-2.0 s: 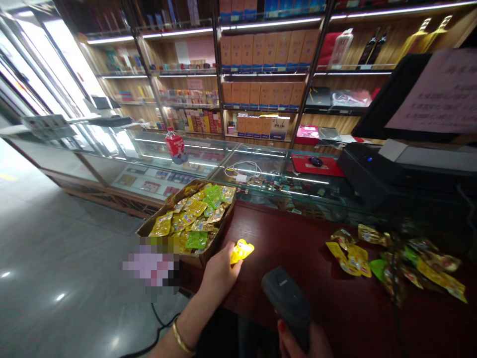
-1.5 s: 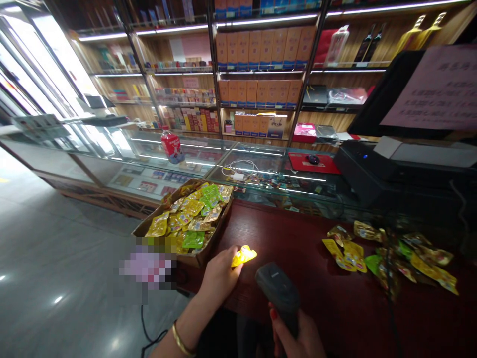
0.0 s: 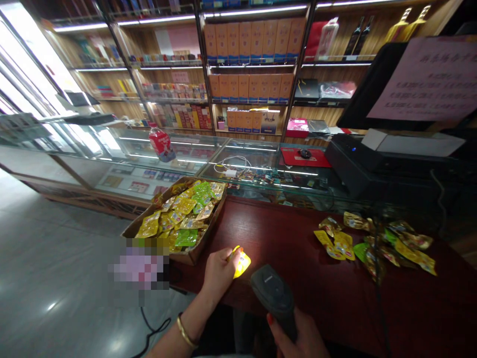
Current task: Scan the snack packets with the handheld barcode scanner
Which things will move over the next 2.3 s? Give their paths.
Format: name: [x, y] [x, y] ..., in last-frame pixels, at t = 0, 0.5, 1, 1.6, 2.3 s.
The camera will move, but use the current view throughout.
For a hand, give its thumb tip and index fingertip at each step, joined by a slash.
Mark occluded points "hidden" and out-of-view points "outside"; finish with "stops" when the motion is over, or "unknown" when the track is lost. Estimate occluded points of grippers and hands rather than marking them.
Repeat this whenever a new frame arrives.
black handheld barcode scanner: [274, 295] [271, 291] [270, 294] [268, 298] [283, 297]
yellow snack packet: hidden [244, 264] [242, 265] [240, 270] [252, 257]

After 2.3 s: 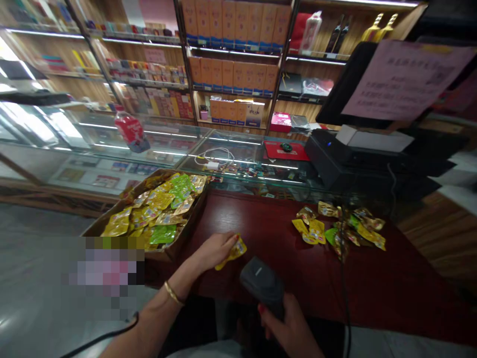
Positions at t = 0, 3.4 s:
black handheld barcode scanner: [263, 284] [258, 269]
yellow snack packet: [233, 250] [318, 243]
left hand: [240, 239]/[237, 250] [224, 257]/[224, 239]
right hand: [262, 306]/[262, 306] [252, 284]/[254, 295]

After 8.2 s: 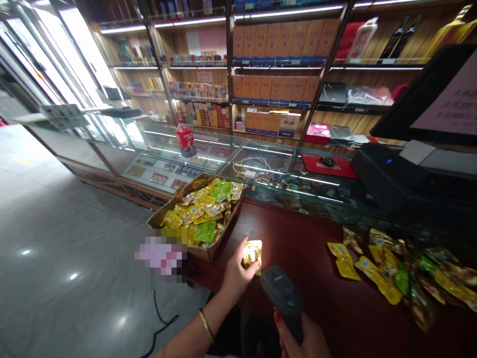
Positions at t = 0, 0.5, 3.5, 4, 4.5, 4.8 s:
gold foil snack packet: hidden hidden hidden [257, 253] [254, 259] [255, 263]
left hand: [255, 263]/[247, 236] [257, 263]/[251, 238] [217, 209]/[220, 210] [245, 256]/[250, 250] [243, 261]/[249, 239] [245, 259]/[249, 238]

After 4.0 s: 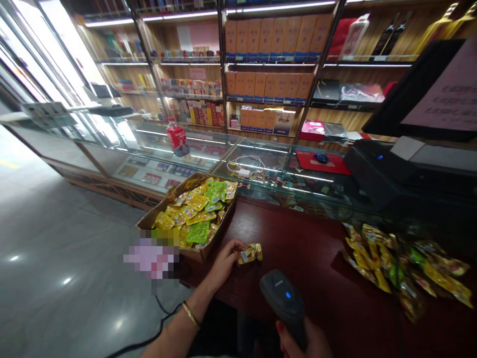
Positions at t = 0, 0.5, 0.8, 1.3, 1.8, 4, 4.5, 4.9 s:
black handheld barcode scanner: hidden [273, 303] [269, 300] [265, 303] [260, 306] hidden hidden hidden
gold foil snack packet: [250, 254] [248, 260] [248, 264] [245, 266] [240, 274] [447, 329] stops
left hand: [239, 257]/[244, 251] [237, 262]/[243, 239] [238, 260]/[243, 239] [240, 259]/[243, 240] [240, 260]/[247, 243] [379, 287]/[393, 259] [198, 226]/[196, 214] [204, 214]/[206, 216]

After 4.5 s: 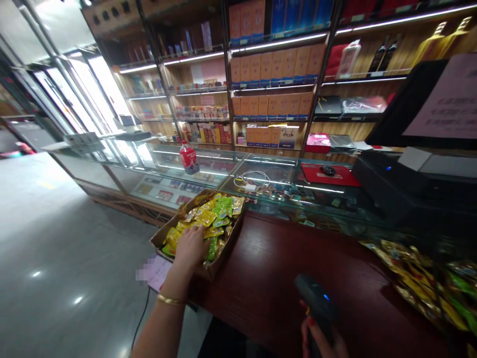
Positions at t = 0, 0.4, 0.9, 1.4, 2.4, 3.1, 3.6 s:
black handheld barcode scanner: hidden hidden [306, 299] [302, 288] hidden [286, 325] [287, 320]
yellow snack packet: hidden hidden [257, 293] [270, 288] [249, 266] [250, 263] [250, 262]
left hand: [207, 241]/[205, 229] [213, 229]/[214, 230] [248, 296]/[260, 293] [270, 284]/[278, 289] [250, 260]/[254, 269] [259, 283]/[256, 267] [256, 279]/[259, 271]

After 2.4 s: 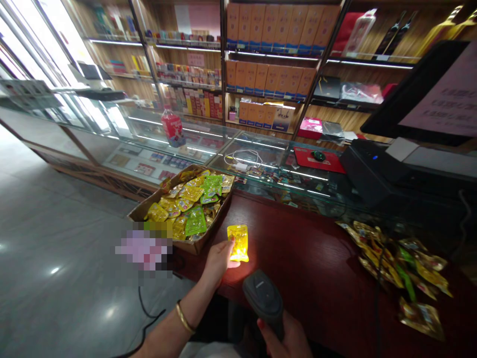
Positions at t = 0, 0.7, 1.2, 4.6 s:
yellow snack packet: [238, 244] [239, 241] [238, 240] [357, 269]
green snack packet: [195, 222] [195, 222] [195, 222] [242, 251]
left hand: [238, 238]/[241, 245] [244, 258]/[242, 244] [242, 255]/[245, 247] [241, 255]/[242, 237]

